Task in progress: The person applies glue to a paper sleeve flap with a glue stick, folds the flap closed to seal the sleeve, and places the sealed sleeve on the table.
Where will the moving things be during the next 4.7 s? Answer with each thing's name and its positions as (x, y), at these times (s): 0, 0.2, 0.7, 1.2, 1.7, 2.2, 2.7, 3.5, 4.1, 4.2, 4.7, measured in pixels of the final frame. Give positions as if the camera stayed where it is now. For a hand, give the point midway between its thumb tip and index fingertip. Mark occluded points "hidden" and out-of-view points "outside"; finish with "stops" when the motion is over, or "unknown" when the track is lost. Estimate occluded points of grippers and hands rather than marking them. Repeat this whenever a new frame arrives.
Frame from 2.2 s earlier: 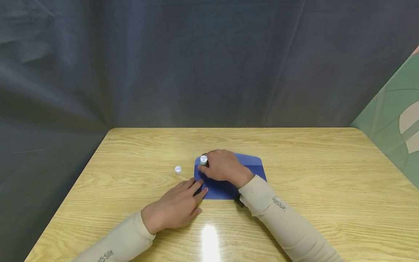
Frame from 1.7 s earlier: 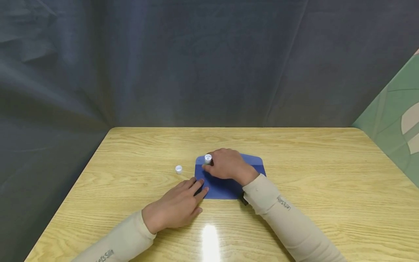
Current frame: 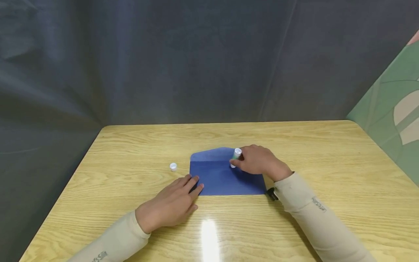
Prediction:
white and green glue stick: (236, 156) (242, 156) (258, 156) (261, 156) (261, 156) (261, 155) (261, 155) (259, 156) stops
right hand: (242, 165) (249, 165) (264, 165) (268, 164) (268, 165) (269, 164) (268, 164) (265, 164) (260, 165) (260, 164) (264, 165)

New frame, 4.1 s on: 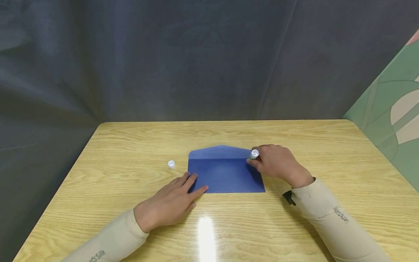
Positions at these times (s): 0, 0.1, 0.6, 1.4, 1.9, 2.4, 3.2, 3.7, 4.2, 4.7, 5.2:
white and green glue stick: (254, 155) (253, 155) (255, 156) (245, 152) (208, 156) (192, 157) (197, 157) (210, 157) (227, 157) (242, 156) (255, 155)
right hand: (258, 163) (258, 163) (262, 163) (252, 161) (214, 165) (197, 166) (203, 165) (217, 168) (234, 166) (249, 164) (262, 163)

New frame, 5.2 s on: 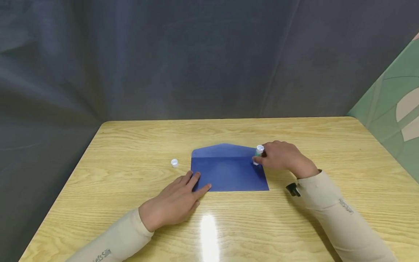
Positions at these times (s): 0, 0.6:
white and green glue stick: (258, 154) (269, 150)
right hand: (265, 161) (275, 158)

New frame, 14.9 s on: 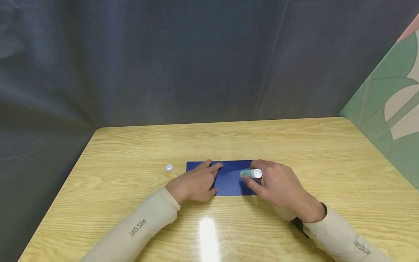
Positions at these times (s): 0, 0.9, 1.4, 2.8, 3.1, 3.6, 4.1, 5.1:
white and green glue stick: (251, 174) (250, 175) (250, 175) (258, 175) (259, 175) (259, 174) (262, 171) (266, 172)
left hand: (223, 181) (225, 175) (225, 178) (236, 175) (237, 176) (241, 172) (245, 171) (253, 169)
right hand: (252, 175) (252, 176) (252, 176) (260, 178) (261, 178) (262, 179) (266, 178) (269, 179)

